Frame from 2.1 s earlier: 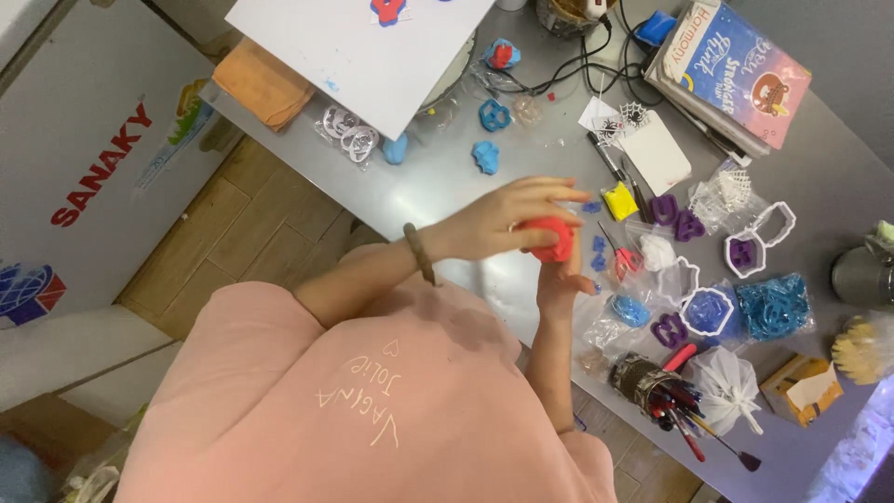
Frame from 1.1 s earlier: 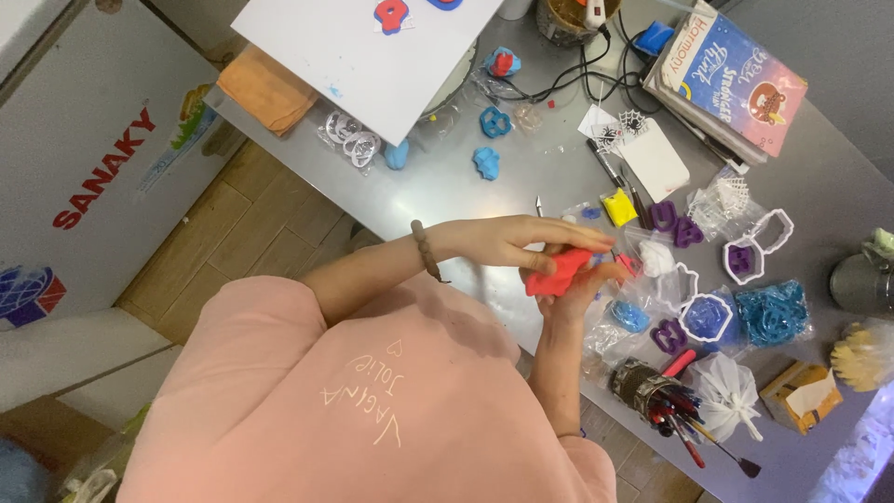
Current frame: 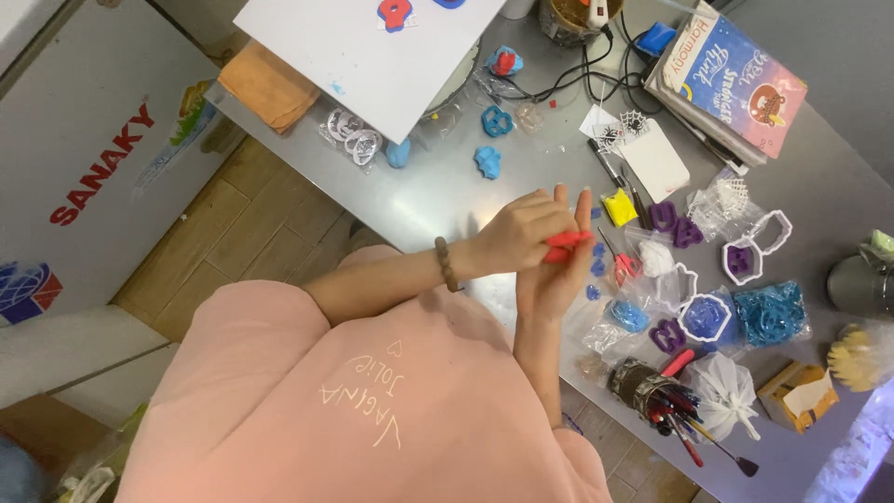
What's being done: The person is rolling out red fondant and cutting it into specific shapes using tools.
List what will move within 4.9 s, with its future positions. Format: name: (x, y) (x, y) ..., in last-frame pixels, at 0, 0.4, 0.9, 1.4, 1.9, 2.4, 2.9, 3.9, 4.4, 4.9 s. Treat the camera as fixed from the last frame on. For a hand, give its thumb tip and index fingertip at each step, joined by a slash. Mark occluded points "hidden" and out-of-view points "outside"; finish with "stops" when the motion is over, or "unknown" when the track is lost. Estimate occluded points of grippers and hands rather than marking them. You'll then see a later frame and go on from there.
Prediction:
red fondant: (564, 245) (595, 246) (557, 225) (524, 191) (541, 239) (524, 218) (503, 228) (469, 245) (464, 228) (458, 236)
white rolling pin: (568, 236) (568, 236) (568, 236) (568, 236) (568, 236) (568, 236) (585, 225) (508, 222) (481, 173) (459, 170)
left hand: (560, 238)/(569, 234) (565, 257)/(581, 231) (551, 224)/(562, 168) (541, 182)/(557, 183) (499, 181)/(560, 208) (500, 183)/(507, 184) (536, 245)/(553, 209) (459, 246)/(485, 228) (485, 195)/(496, 158) (457, 198)/(470, 164)
right hand: (591, 238)/(584, 192) (644, 241)/(624, 224) (600, 228)/(576, 188) (545, 243)/(619, 231) (508, 226)/(539, 199) (544, 221)/(530, 202) (564, 276)/(558, 261) (516, 268)/(525, 246) (484, 221)/(497, 197) (481, 232)/(508, 216)

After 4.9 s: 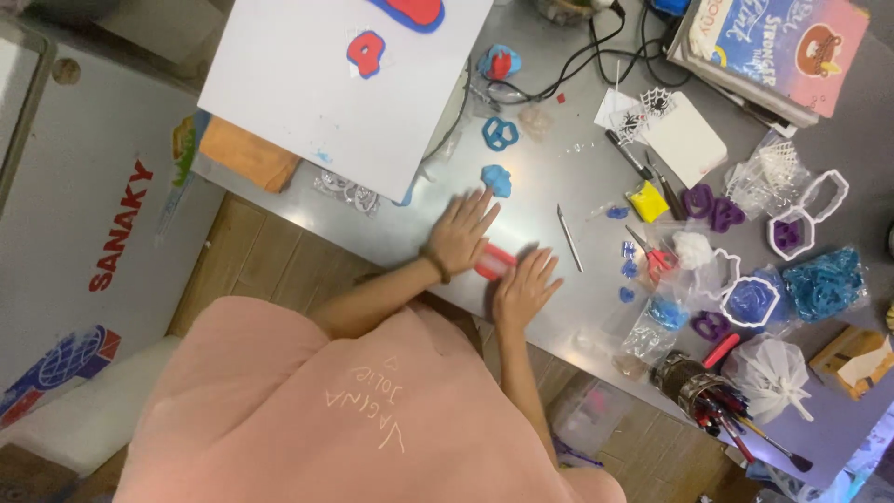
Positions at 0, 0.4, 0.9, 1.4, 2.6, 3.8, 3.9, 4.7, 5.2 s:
red fondant: (493, 261) (498, 252) (491, 282) (494, 246) (477, 230) (478, 244) (480, 257) (500, 259) (501, 251)
white rolling pin: (494, 263) (495, 257) (477, 279) (504, 308) (476, 239) (460, 281) (456, 307) (509, 261) (518, 253)
left hand: (488, 229)/(498, 191) (491, 243)/(502, 203) (482, 295)/(500, 262) (481, 236)/(484, 235) (473, 220)/(486, 184) (462, 256)/(468, 232) (482, 249)/(505, 237) (488, 229)/(494, 213) (525, 233)/(544, 195)
right hand: (517, 256)/(545, 236) (508, 263)/(540, 243) (500, 289)/(532, 269) (541, 333)/(543, 318) (494, 246)/(526, 229) (481, 300)/(484, 285) (484, 316)/(479, 303) (515, 284)/(533, 270) (536, 247)/(567, 231)

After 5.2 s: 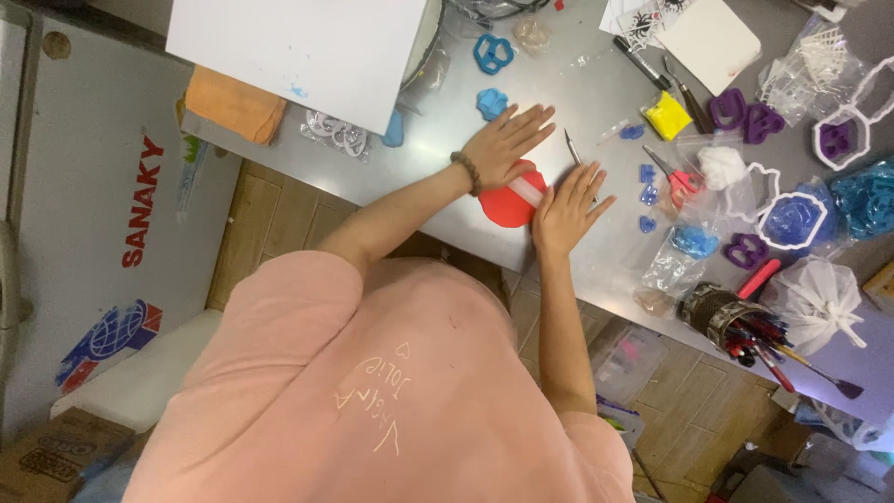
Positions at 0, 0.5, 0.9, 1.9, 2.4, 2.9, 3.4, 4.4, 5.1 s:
red fondant: (511, 194) (523, 195) (507, 210) (512, 199) (504, 209) (522, 202) (515, 225) (499, 234) (496, 212)
white rolling pin: (525, 190) (503, 222) (530, 183) (517, 203) (528, 192) (507, 221) (506, 241) (557, 328) (510, 204)
left hand: (535, 169)/(551, 122) (483, 241)/(498, 198) (553, 138)/(568, 86) (510, 190)/(525, 145) (537, 167)/(553, 115) (484, 241)/(497, 195) (489, 257)/(498, 202) (514, 221)/(528, 224) (502, 162)/(508, 138)
right hand: (550, 187)/(584, 164) (510, 261)/(537, 237) (576, 158)/(621, 140) (535, 209)/(571, 189) (562, 176)/(601, 156) (513, 256)/(544, 234) (512, 260)/(549, 242) (546, 353)/(565, 348) (541, 235)/(544, 215)

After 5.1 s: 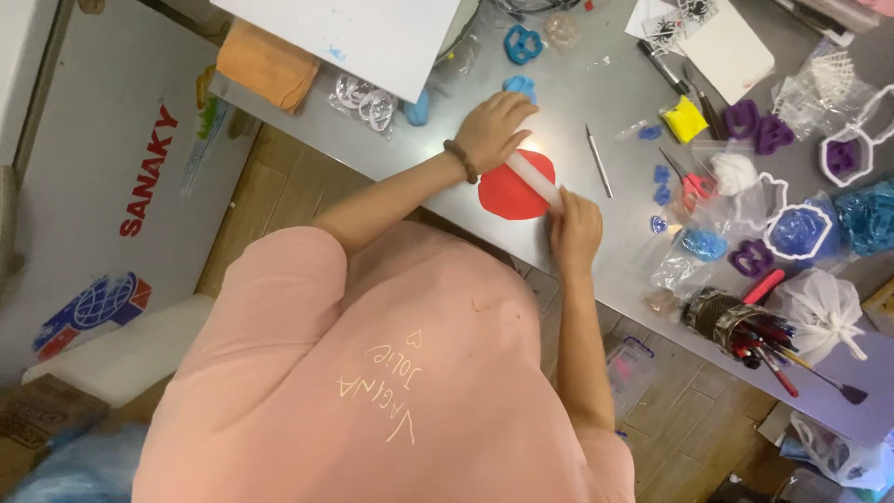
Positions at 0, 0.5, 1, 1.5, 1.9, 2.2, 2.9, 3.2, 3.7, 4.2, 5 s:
red fondant: (515, 184) (516, 187) (520, 190) (524, 191) (525, 189) (522, 186) (529, 194) (525, 191) (526, 201) (525, 190) (511, 168)
white rolling pin: (531, 176) (527, 181) (499, 225) (548, 258) (614, 247) (554, 180) (530, 193) (504, 212) (504, 235) (631, 180) (619, 175)
left hand: (527, 134)/(535, 110) (519, 161)/(528, 117) (502, 181)/(507, 147) (534, 164)/(531, 156) (496, 231)/(508, 209) (487, 167)/(491, 145) (515, 197)/(531, 156) (485, 240)/(505, 208) (529, 185)/(535, 162) (540, 179)/(537, 173) (493, 148)/(493, 126)
right hand: (558, 211)/(563, 189) (550, 174)/(571, 142) (532, 243)/(534, 217) (567, 293)/(578, 275) (613, 281)/(629, 271) (579, 216)/(588, 198) (538, 203)/(565, 175) (520, 251)/(540, 228) (539, 253)/(538, 235) (629, 218)/(653, 203) (539, 162)/(553, 146)

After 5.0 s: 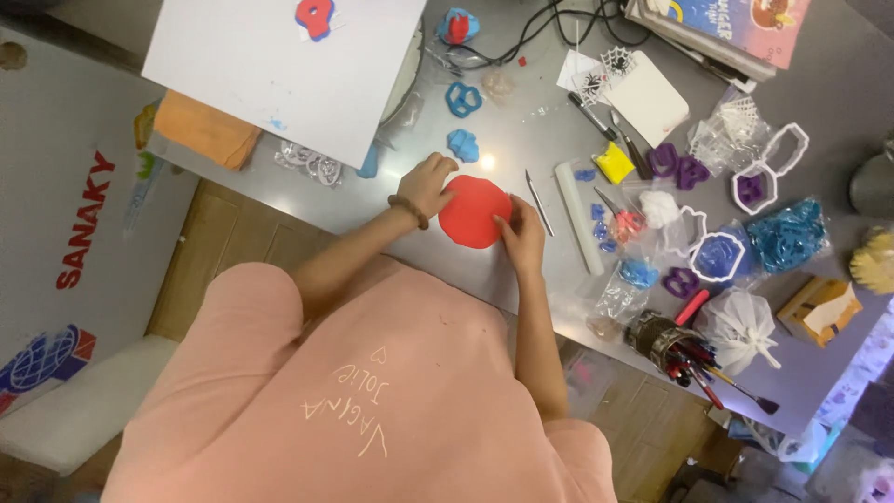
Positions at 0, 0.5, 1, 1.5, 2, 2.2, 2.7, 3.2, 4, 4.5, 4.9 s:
small blue letter cutter: (596, 211) (596, 211) (595, 207) (444, 194) (439, 188) (439, 185) (438, 191) (439, 190) (493, 185) (512, 231) (512, 231)
left hand: (456, 201)/(455, 179) (482, 253)/(506, 214) (408, 214)/(417, 195) (404, 205)/(413, 191) (403, 198)/(412, 185) (403, 198)/(412, 185) (402, 197)/(411, 184) (402, 196)/(412, 183) (403, 198)/(414, 185) (431, 227)/(442, 184) (404, 217)/(409, 179)
right hand: (500, 217)/(512, 201) (593, 233)/(596, 231) (596, 208)/(603, 205) (442, 197)/(450, 194) (436, 192)/(445, 186) (435, 191)/(442, 186) (436, 193)/(441, 192) (437, 192)/(440, 189) (488, 189)/(493, 192) (531, 240)/(543, 238) (598, 231)/(608, 227)

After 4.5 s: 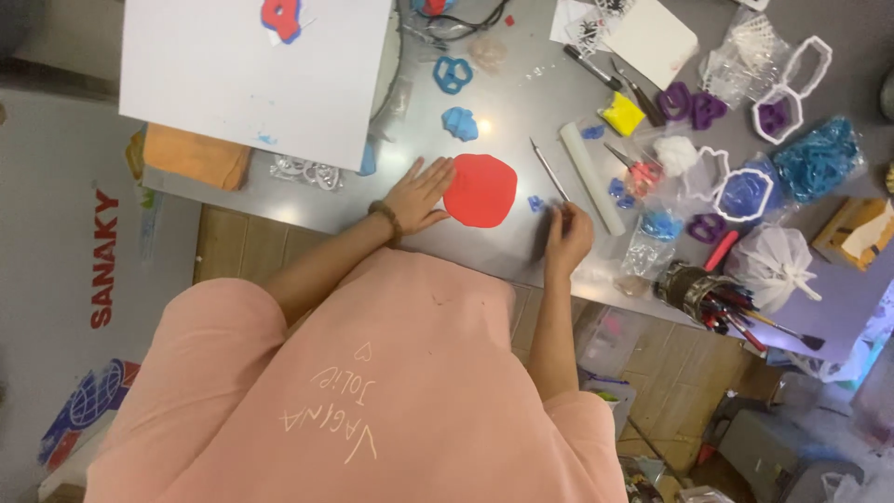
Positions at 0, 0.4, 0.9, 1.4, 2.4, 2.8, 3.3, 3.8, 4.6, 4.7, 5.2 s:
small blue letter cutter: (624, 201) (624, 201) (624, 201) (629, 202) (476, 188) (475, 188) (476, 186) (475, 186) (476, 184) (475, 186) (522, 178)
left hand: (449, 216)/(453, 169) (420, 211)/(419, 171) stops
right hand: (554, 210)/(566, 206) (620, 188)/(630, 182) (585, 145)/(601, 120) (632, 201)/(636, 195) (476, 185)/(483, 186) (475, 185)/(483, 187) (476, 184)/(482, 185) (474, 186)/(478, 185) (473, 189)/(486, 188) (472, 186)/(483, 185) (523, 180)/(535, 188)

